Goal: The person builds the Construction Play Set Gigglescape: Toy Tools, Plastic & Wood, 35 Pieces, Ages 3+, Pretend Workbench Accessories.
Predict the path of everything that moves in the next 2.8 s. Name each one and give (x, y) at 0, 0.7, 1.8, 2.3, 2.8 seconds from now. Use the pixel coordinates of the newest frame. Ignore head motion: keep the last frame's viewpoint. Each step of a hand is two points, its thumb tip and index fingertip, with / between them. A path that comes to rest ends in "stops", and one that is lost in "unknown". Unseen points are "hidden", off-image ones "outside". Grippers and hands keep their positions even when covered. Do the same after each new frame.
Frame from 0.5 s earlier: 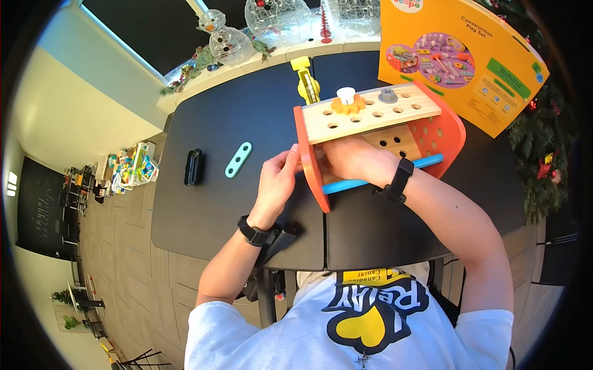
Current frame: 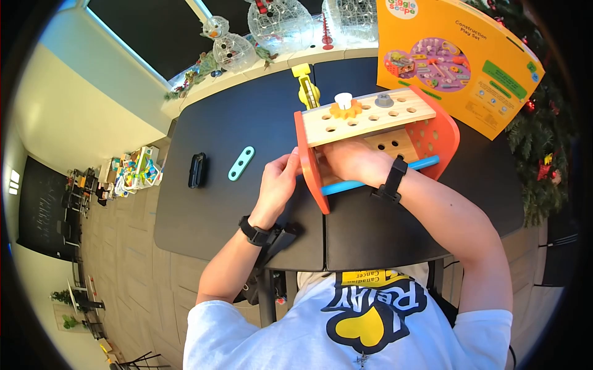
wooden toy workbench with red sides: (375, 142) (369, 145) (351, 114) stops
teal three-hole strip: (241, 163) (241, 163) (241, 163) (241, 161) (263, 119)
left hand: (295, 148)/(306, 155) (291, 130)/(307, 142) (304, 162)/(288, 111) (247, 163)/(240, 150) (258, 133)/(262, 111)
right hand: (320, 153)/(319, 150) (453, 87)/(445, 98) (414, 139)/(411, 89) (412, 140)/(411, 83) (410, 133)/(404, 80)

